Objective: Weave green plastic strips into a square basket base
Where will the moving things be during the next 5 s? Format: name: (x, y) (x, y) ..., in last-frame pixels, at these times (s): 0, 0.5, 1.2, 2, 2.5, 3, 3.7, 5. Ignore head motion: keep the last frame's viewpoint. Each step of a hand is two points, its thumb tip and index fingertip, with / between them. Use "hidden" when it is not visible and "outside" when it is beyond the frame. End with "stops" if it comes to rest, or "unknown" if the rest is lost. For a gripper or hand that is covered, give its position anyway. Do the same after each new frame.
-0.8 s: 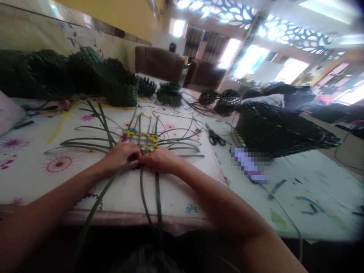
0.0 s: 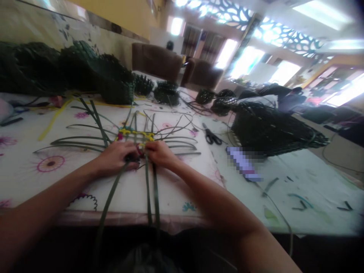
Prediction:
long thin green weaving strand: (177, 127) (171, 126) (173, 124) (178, 127) (178, 127) (178, 127) (178, 127) (185, 130)
left hand: (138, 164)/(135, 159) (140, 163)/(135, 158) (141, 157)/(136, 158) (140, 153)/(135, 156) (138, 146)/(134, 152) (135, 158)/(135, 153) (128, 155)/(132, 159) (140, 158)/(140, 155)
right hand: (147, 151)/(149, 156) (144, 152)/(154, 156) (163, 131)/(168, 136) (142, 160)/(142, 158) (147, 157)/(145, 157) (142, 157)/(145, 161) (142, 157)/(145, 161) (144, 155)/(139, 155)

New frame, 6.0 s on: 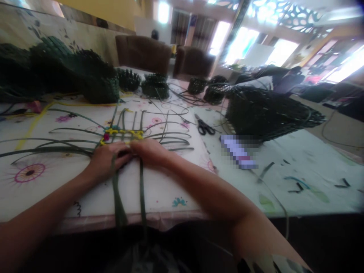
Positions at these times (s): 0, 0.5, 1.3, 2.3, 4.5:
long thin green weaving strand: (166, 124) (157, 125) (180, 120) (198, 98) (222, 136)
right hand: (137, 152)/(133, 153) (166, 127)/(158, 128) (179, 110)/(187, 106) (215, 78)/(216, 72) (164, 124)/(164, 131)

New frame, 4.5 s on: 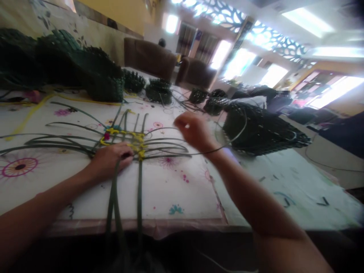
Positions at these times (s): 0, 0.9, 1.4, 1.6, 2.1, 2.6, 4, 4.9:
long thin green weaving strand: (222, 147) (242, 186) (238, 189) (238, 187) (236, 176) (225, 191) (202, 159) (193, 163)
right hand: (167, 129)/(166, 136) (148, 158)/(146, 160) (148, 166)/(142, 171) (150, 168)/(140, 172) (146, 173)/(141, 172) (139, 169)/(143, 171) (138, 176)/(147, 174) (155, 159)/(153, 162)

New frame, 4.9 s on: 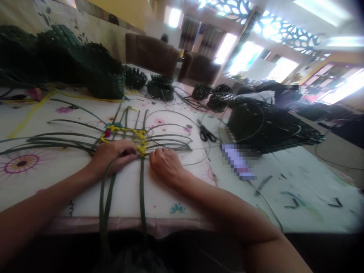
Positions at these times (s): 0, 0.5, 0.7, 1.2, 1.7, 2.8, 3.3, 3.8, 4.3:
woven green strip basket base with yellow clips: (123, 140) (124, 140) (124, 140) (124, 140) (124, 141) (114, 143) stops
long thin green weaving strand: (196, 162) (190, 145) (193, 151) (192, 137) (184, 130) (180, 131) stops
right hand: (157, 156)/(154, 159) (150, 156)/(149, 160) (150, 156)/(149, 159) (146, 157)/(143, 157) (146, 160)/(148, 163) (137, 168)/(134, 167) (130, 173)/(129, 173) (135, 171)/(132, 171) (133, 167)/(128, 166)

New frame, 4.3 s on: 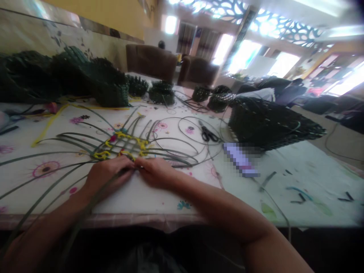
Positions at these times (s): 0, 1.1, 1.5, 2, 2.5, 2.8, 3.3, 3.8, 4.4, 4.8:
right hand: (141, 169)/(136, 168) (136, 174)/(136, 175) (142, 163)/(140, 165) (185, 141)/(182, 140) (151, 174)/(140, 170) (150, 176)/(143, 172) (130, 161)/(138, 169) (134, 172)/(134, 167) (136, 169)/(135, 173) (139, 172)/(134, 173)

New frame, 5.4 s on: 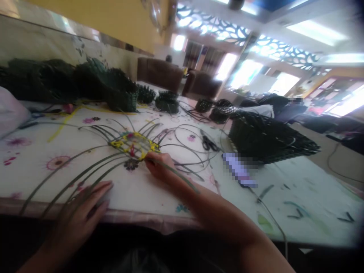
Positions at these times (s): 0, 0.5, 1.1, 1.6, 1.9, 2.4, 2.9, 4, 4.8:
long thin green weaving strand: (181, 143) (185, 146) (185, 145) (186, 146) stops
left hand: (103, 201)/(112, 184) (136, 175)/(139, 166) (131, 166)/(130, 169) (134, 165)/(134, 164) (137, 169)/(136, 171) (139, 166)/(138, 167) (134, 167)/(136, 167) (140, 169)/(137, 171) (141, 168)/(140, 169)
right hand: (146, 161)/(145, 164) (143, 170)/(142, 168) (141, 170)/(142, 176) (142, 168)/(138, 171) (142, 168)/(140, 171) (144, 168)/(141, 172) (145, 168)/(144, 171) (147, 166)/(147, 167) (155, 159)/(151, 163)

